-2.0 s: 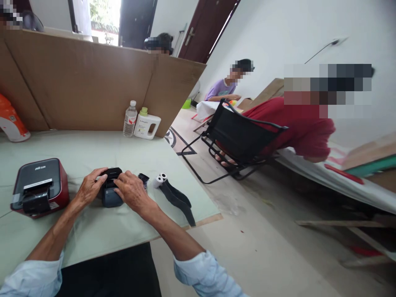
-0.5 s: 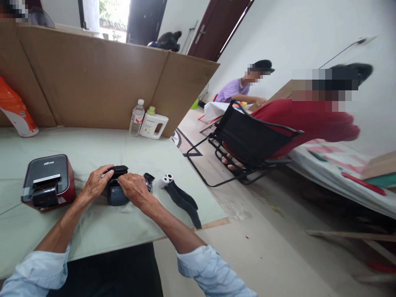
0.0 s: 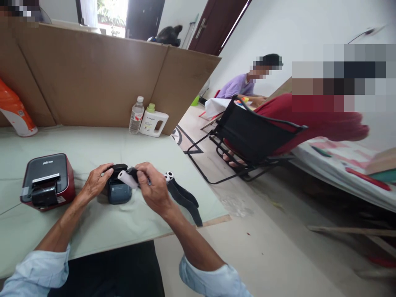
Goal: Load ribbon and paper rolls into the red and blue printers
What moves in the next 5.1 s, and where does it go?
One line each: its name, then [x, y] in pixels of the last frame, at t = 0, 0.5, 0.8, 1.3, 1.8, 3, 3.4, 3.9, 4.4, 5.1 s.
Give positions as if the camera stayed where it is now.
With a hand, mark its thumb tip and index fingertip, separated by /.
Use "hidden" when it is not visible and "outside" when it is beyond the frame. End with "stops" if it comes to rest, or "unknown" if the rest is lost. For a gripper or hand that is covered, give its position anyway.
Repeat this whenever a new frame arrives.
white paper roll with short black tail: [127, 179] [155, 209] [157, 208] [158, 206] stops
right hand: [140, 171]/[133, 174] [158, 198]/[159, 206] [158, 199]/[157, 205] [129, 181]/[125, 170] [125, 173]/[122, 169] [142, 177]/[141, 171] [125, 170]/[121, 165] [125, 165]/[121, 162] [143, 175]/[143, 171] [153, 176]/[150, 174]

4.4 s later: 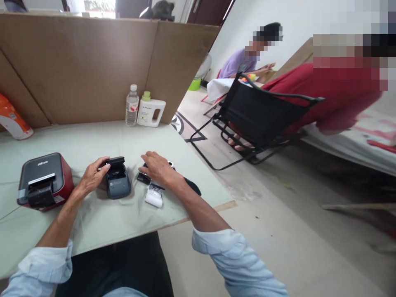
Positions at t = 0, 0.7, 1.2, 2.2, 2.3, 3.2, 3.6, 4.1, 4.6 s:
small dark ribbon roll: [144, 177] [144, 174] [141, 177] [119, 181] [119, 181] [116, 183] stops
left hand: [110, 164]/[111, 159] [109, 164]/[110, 159] [109, 164]/[111, 159] [109, 166]/[112, 160] [109, 166]/[111, 160] [109, 167]/[112, 160] [111, 176]/[113, 165] stops
right hand: [141, 168]/[141, 164] [152, 169]/[149, 167] [146, 169]/[142, 168] [127, 182]/[116, 179] [125, 182]/[116, 180] [119, 187]/[117, 188] [118, 197]/[110, 184] [124, 188]/[121, 174] [128, 179]/[119, 169]

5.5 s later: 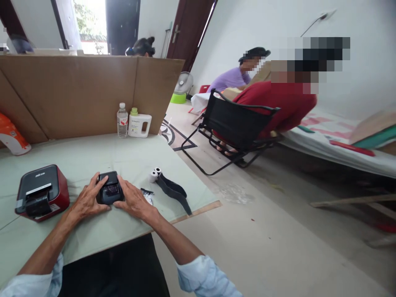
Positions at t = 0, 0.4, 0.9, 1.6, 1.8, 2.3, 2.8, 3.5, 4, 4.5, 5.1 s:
small blue printer: [110, 188] [109, 187] [124, 165] [130, 164] stops
red and black printer: [42, 193] [42, 193] [42, 193] [42, 193] [42, 193] [42, 193] [42, 193] [42, 204] [79, 209] [76, 211] [79, 209]
white paper roll with short black tail: [147, 197] [147, 197] [147, 197] [144, 199] [142, 199] [131, 186] [132, 190] [134, 187] stops
left hand: [107, 206]/[107, 177] [106, 205]/[106, 177] [124, 180]/[122, 155] [123, 179]/[125, 163] [117, 205]/[121, 191] [91, 234]/[95, 223] [59, 249]/[62, 236] [42, 218]/[36, 203] [83, 230]/[68, 204] [59, 229]/[61, 208] [66, 229]/[64, 214]
right hand: [114, 204]/[115, 175] [113, 204]/[112, 178] [129, 178]/[128, 157] [143, 207]/[144, 199] [142, 206]/[142, 203] [134, 191]/[134, 183] [134, 193]/[134, 188] [68, 212]/[51, 197] [102, 223]/[88, 201] [98, 216]/[89, 194] [88, 221]/[96, 189]

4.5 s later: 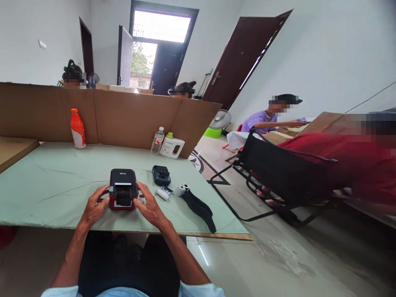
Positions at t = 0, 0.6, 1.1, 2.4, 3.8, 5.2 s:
red and black printer: [123, 189] [124, 189] [123, 188] [121, 184] [124, 171] [124, 171]
black ribbon roll: [123, 196] [123, 196] [123, 196] [121, 190] [175, 166] [190, 186]
left hand: [109, 197]/[111, 185] [113, 199]/[114, 189] [113, 198]/[113, 191] [114, 175]/[118, 168] [173, 180]/[172, 178] [182, 184]/[188, 184]
right hand: [135, 200]/[133, 181] [125, 203]/[136, 181] [128, 200]/[130, 180] [129, 186]/[121, 184] [181, 160]/[175, 165] [213, 205]/[204, 203]

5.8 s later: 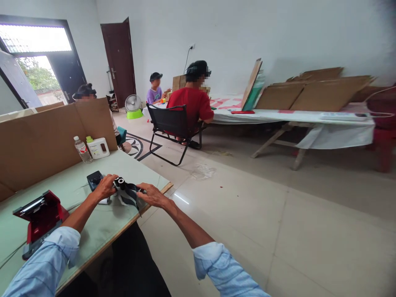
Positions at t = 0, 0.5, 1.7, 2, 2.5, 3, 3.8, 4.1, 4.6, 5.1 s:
white paper roll with long black tail: [116, 184] [116, 183] [73, 220] [67, 230] [70, 238] [70, 250] [61, 261] [59, 267] [63, 272] [67, 266]
black ribbon roll: [123, 184] [123, 183] [114, 192] stops
left hand: [111, 189]/[119, 180] [111, 187]/[118, 178] [65, 223]/[69, 218] [61, 231]/[64, 224] [64, 243]/[69, 229] [64, 258]/[60, 240] [51, 279]/[49, 261] [54, 286]/[44, 264] [55, 296]/[48, 267] [63, 290]/[60, 249]
right hand: [138, 193]/[132, 192] [131, 192]/[129, 187] [74, 223]/[72, 217] [68, 211]/[65, 217] [56, 225]/[56, 222] [55, 265]/[59, 245] [51, 285]/[56, 289] outside [57, 273]/[65, 287] [59, 267]/[56, 275]

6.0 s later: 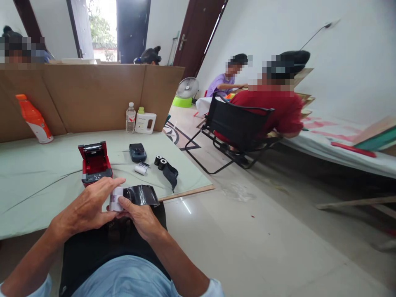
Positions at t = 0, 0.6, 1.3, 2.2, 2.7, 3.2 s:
white paper roll with long black tail: [116, 199] [119, 197] [119, 201] [116, 199] [118, 225] [126, 216]
left hand: [116, 207]/[126, 182] [121, 209]/[116, 177] [116, 205]/[129, 187] [113, 205]/[121, 186] [111, 225]/[127, 211] [112, 218]/[132, 207]
right hand: [119, 197]/[113, 200] [127, 195]/[112, 197] [120, 198]/[117, 201] [121, 197]/[111, 191] [120, 219]/[111, 214] [120, 212]/[116, 213]

